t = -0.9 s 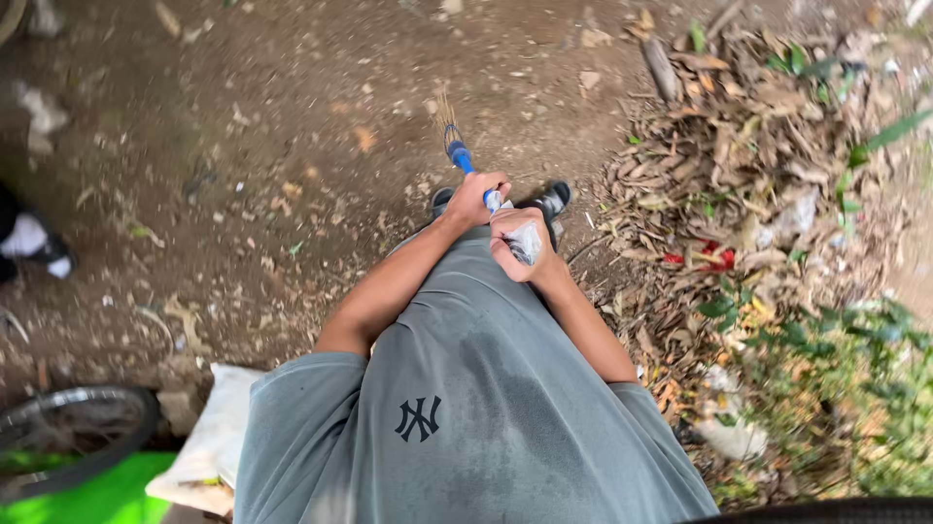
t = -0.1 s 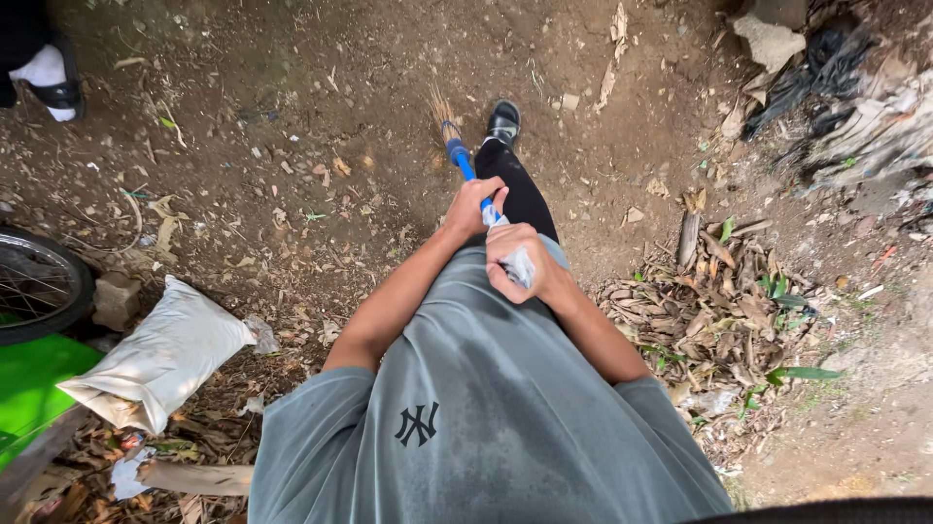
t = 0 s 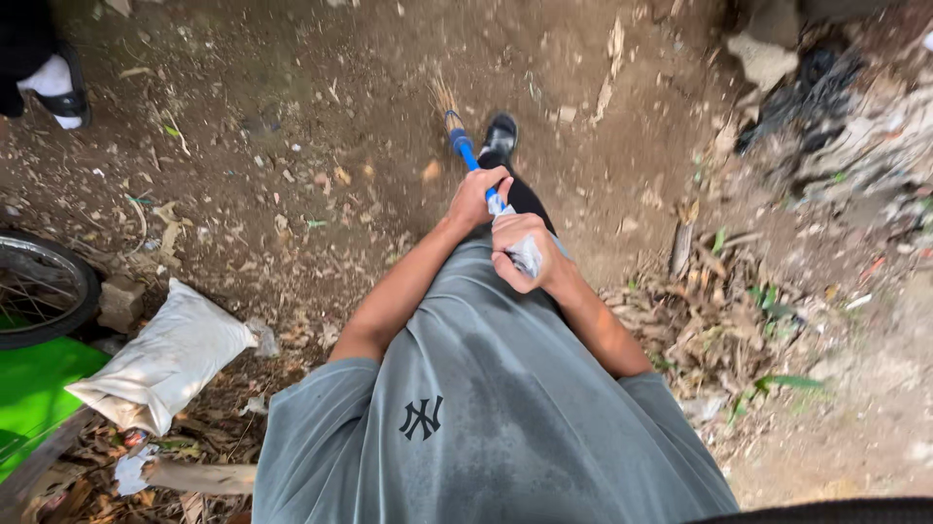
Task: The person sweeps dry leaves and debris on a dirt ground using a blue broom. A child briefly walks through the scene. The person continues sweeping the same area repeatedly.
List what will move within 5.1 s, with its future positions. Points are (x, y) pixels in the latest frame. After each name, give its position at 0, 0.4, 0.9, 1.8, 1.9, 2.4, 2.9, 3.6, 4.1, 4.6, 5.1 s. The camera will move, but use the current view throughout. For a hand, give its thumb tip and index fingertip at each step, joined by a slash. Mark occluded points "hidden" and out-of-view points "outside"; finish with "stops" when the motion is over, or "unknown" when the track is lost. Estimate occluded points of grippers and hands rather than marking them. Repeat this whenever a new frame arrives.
blue-handled broom: (474, 167) outside outside outside outside hidden outside outside outside outside outside
left hand: (510, 185)/(504, 189) (546, 45)/(541, 48) outside outside outside outside outside outside outside outside outside
right hand: (498, 263)/(510, 267) (532, 105)/(548, 104) outside unknown

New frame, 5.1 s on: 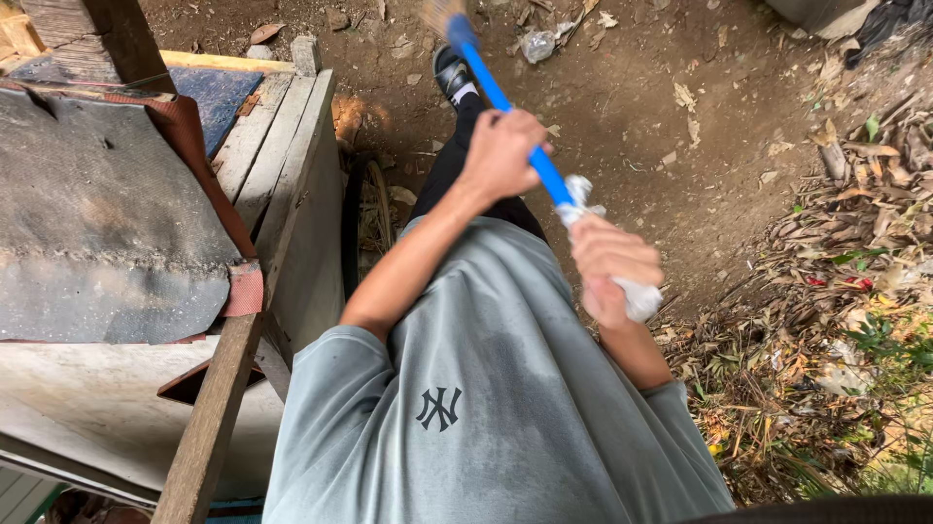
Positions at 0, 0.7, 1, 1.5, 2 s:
blue-handled broom: (500, 102) (529, 132) (411, 70) (562, 165) (483, 166)
crumpled clear plastic scrap: (538, 45) (538, 45) (538, 45) (599, 93) (699, 211)
left hand: (540, 156)/(532, 149) (539, 173)/(538, 164) (432, 100)/(435, 91) (561, 195)/(557, 188) (502, 187)/(496, 187)
right hand: (589, 268)/(583, 277) (542, 282)/(548, 279) (468, 198)/(473, 197) (532, 271)/(536, 272) (517, 280)/(522, 284)

